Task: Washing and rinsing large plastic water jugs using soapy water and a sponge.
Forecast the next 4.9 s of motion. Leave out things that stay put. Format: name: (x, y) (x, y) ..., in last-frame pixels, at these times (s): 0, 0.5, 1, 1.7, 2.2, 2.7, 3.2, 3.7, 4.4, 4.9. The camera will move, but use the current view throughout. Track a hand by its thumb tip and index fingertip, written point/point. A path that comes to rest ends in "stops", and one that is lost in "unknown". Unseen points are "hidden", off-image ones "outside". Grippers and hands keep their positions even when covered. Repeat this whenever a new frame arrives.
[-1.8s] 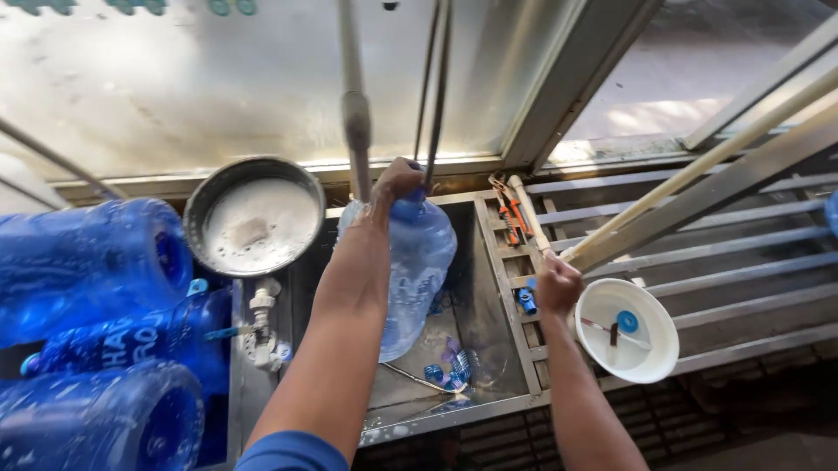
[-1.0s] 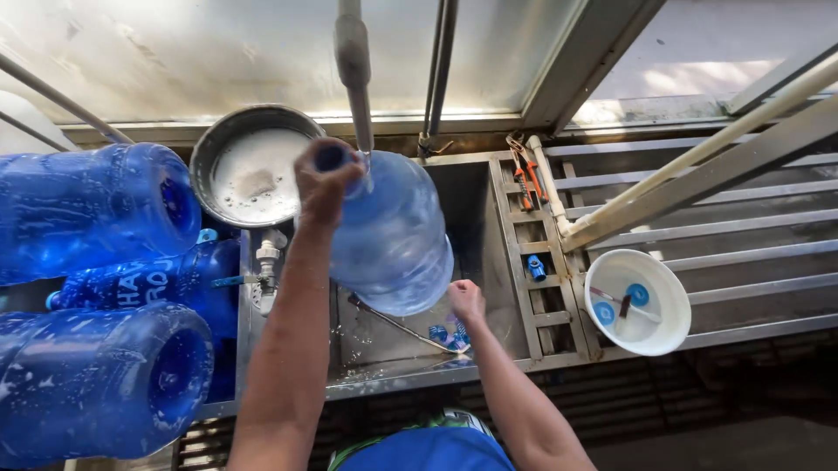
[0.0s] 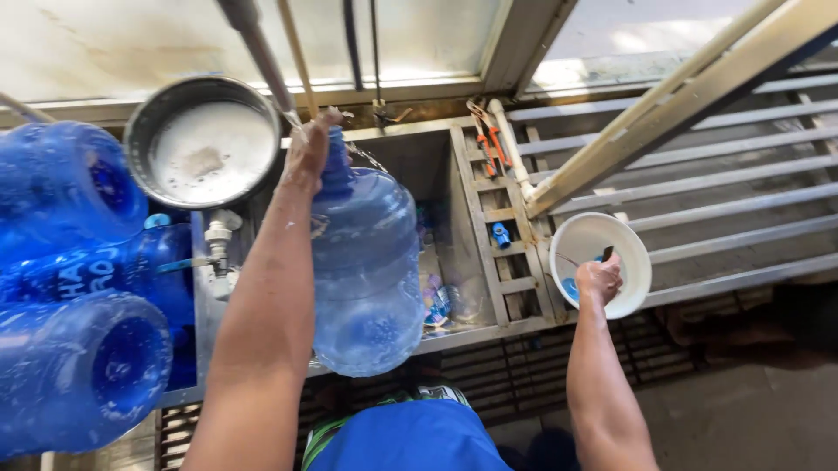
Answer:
pale blue water jug: (363, 262) (351, 264) (353, 267) (356, 253) (283, 203) (289, 204) (316, 177) (356, 270) (330, 213) (318, 204)
small dark-handled knife: (605, 256) (495, 218) (366, 172) (576, 252) (584, 248) stops
left hand: (336, 116)/(336, 129) (314, 119)/(333, 122) (354, 145)/(333, 128) (341, 140)/(313, 122) (201, 129)/(181, 120) (164, 146)/(140, 138) (135, 191)/(121, 183) (311, 267)/(336, 273) (237, 199)/(220, 181) (228, 236)/(206, 231)
right hand: (586, 258)/(597, 248) (354, 150)/(359, 160) (368, 179)/(373, 180) (579, 256)/(580, 247) (415, 237)/(401, 246) (389, 220)/(368, 214) (408, 205)/(392, 200) (376, 262)/(388, 230) (332, 231)/(315, 208) (312, 215)/(327, 199)

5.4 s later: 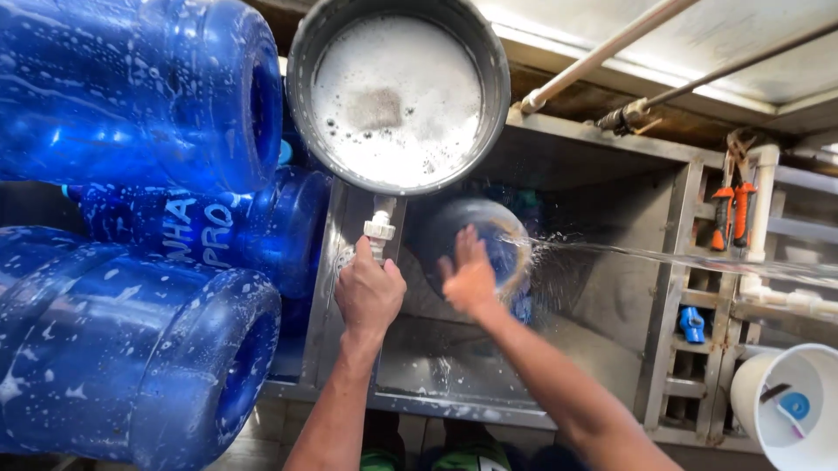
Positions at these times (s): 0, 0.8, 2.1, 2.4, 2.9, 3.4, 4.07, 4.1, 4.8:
pale blue water jug: (474, 249) (474, 228) (660, 466) outside outside outside outside outside outside
left hand: (390, 261)/(369, 241) (394, 258)/(367, 239) (551, 400)/(482, 314) (581, 378)/(566, 313) (566, 317)/(573, 301) (666, 336)/(675, 327) outside outside outside
right hand: (447, 260)/(470, 233) (503, 199)/(528, 176) (624, 417)/(664, 360) (730, 442)/(744, 393) outside outside outside outside outside

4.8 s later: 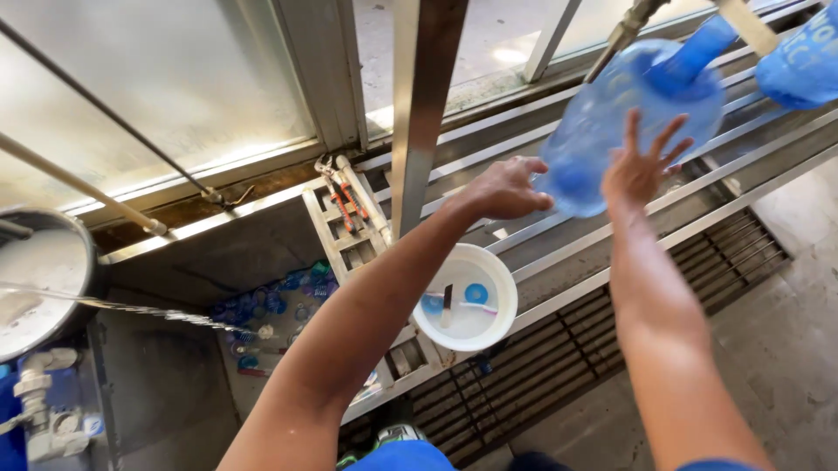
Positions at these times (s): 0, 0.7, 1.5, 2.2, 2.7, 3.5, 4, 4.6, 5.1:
pale blue water jug: (631, 124) (539, 112) hidden hidden hidden hidden hidden hidden hidden
blue water jug: outside outside outside outside (163, 308) (149, 322) (136, 326) (100, 345) (129, 318)
left hand: (552, 197)/(541, 161) (295, 307)/(308, 285) outside outside outside outside outside outside outside
right hand: (587, 159)/(606, 123) (318, 324)/(328, 332) outside outside (277, 297)/(245, 316) (263, 317)/(236, 315) (246, 314)/(223, 313) (239, 310)/(215, 315) (160, 288)/(152, 288)

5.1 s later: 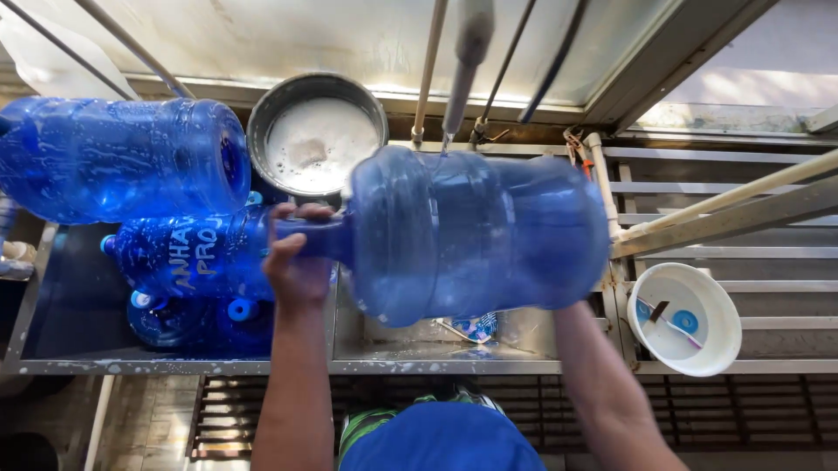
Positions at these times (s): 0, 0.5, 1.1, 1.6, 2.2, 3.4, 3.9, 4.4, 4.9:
blue water jug: (465, 235) (434, 299) (419, 228) (407, 240) (402, 228) (398, 230) (418, 256) (460, 262) (466, 238)
left hand: (307, 235)/(303, 210) (395, 284)/(418, 305) (372, 226)/(368, 212) (337, 238)/(315, 224) (336, 234)/(321, 227) (307, 238)/(308, 219) (409, 274)/(379, 258) (401, 238)/(402, 222) (411, 228)/(425, 230)
right hand: (536, 230)/(505, 221) (456, 293)/(469, 268) (420, 257)/(432, 233) (397, 224)/(406, 218) (384, 233)/(395, 211) (417, 219)/(431, 207) (444, 267)/(454, 259) (523, 266)/(529, 264) (536, 225)/(553, 204)

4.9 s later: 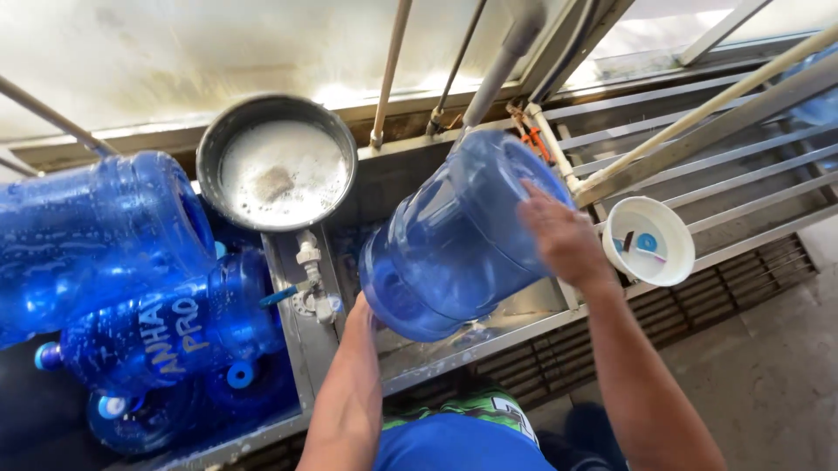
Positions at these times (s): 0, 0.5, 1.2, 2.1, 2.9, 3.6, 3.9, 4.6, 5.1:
blue water jug: (458, 238) (489, 242) (668, 254) outside (808, 131) stops
blue water jug with white lettering: (98, 246) (98, 246) (98, 246) (98, 246) (98, 246) (98, 246) (98, 246) (39, 276) (397, 218)
blue jug cap: hidden hidden hidden hidden hidden outside outside outside (250, 227)
left hand: (389, 247)/(403, 244) (431, 244)/(445, 239) (559, 230)/(568, 221) outside (649, 219)/(639, 214) (251, 287)/(254, 273) outside outside (282, 224)/(269, 207)
right hand: (531, 205)/(533, 181) (501, 235)/(519, 182) (711, 340)/(729, 280) (823, 205)/outside (709, 182)/(695, 190) (273, 280)/(268, 278) (171, 270)/(163, 242) (205, 282)/(192, 210) (510, 202)/(506, 201)

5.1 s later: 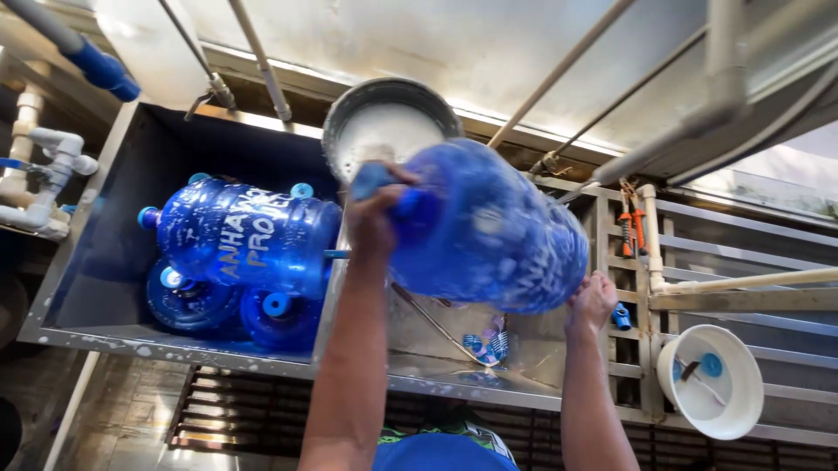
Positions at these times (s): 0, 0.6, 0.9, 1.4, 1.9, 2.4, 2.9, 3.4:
blue water jug with white lettering: (482, 229) (532, 269) (528, 246) (524, 273) (544, 272) (500, 296) (505, 295) (526, 273)
blue jug cap: (371, 181) hidden hidden hidden (753, 435) stops
small white sticker: (486, 222) (528, 236) (551, 243) (590, 255) (600, 231) (550, 241) (553, 263) (554, 275)
left hand: (398, 190)/(393, 171) (589, 206)/(572, 165) (589, 205)/(577, 165) (564, 180)/(555, 154) (539, 184)/(523, 156) (499, 210)/(481, 183) (523, 220)/(509, 194) (511, 200)/(494, 183)
right hand: (593, 266)/(589, 263) (537, 163)/(541, 181) (557, 163)/(560, 177) (728, 313)/(717, 322) (599, 251)/(600, 225) (547, 251)/(541, 239) (561, 250)/(555, 246) (567, 285)/(566, 288)

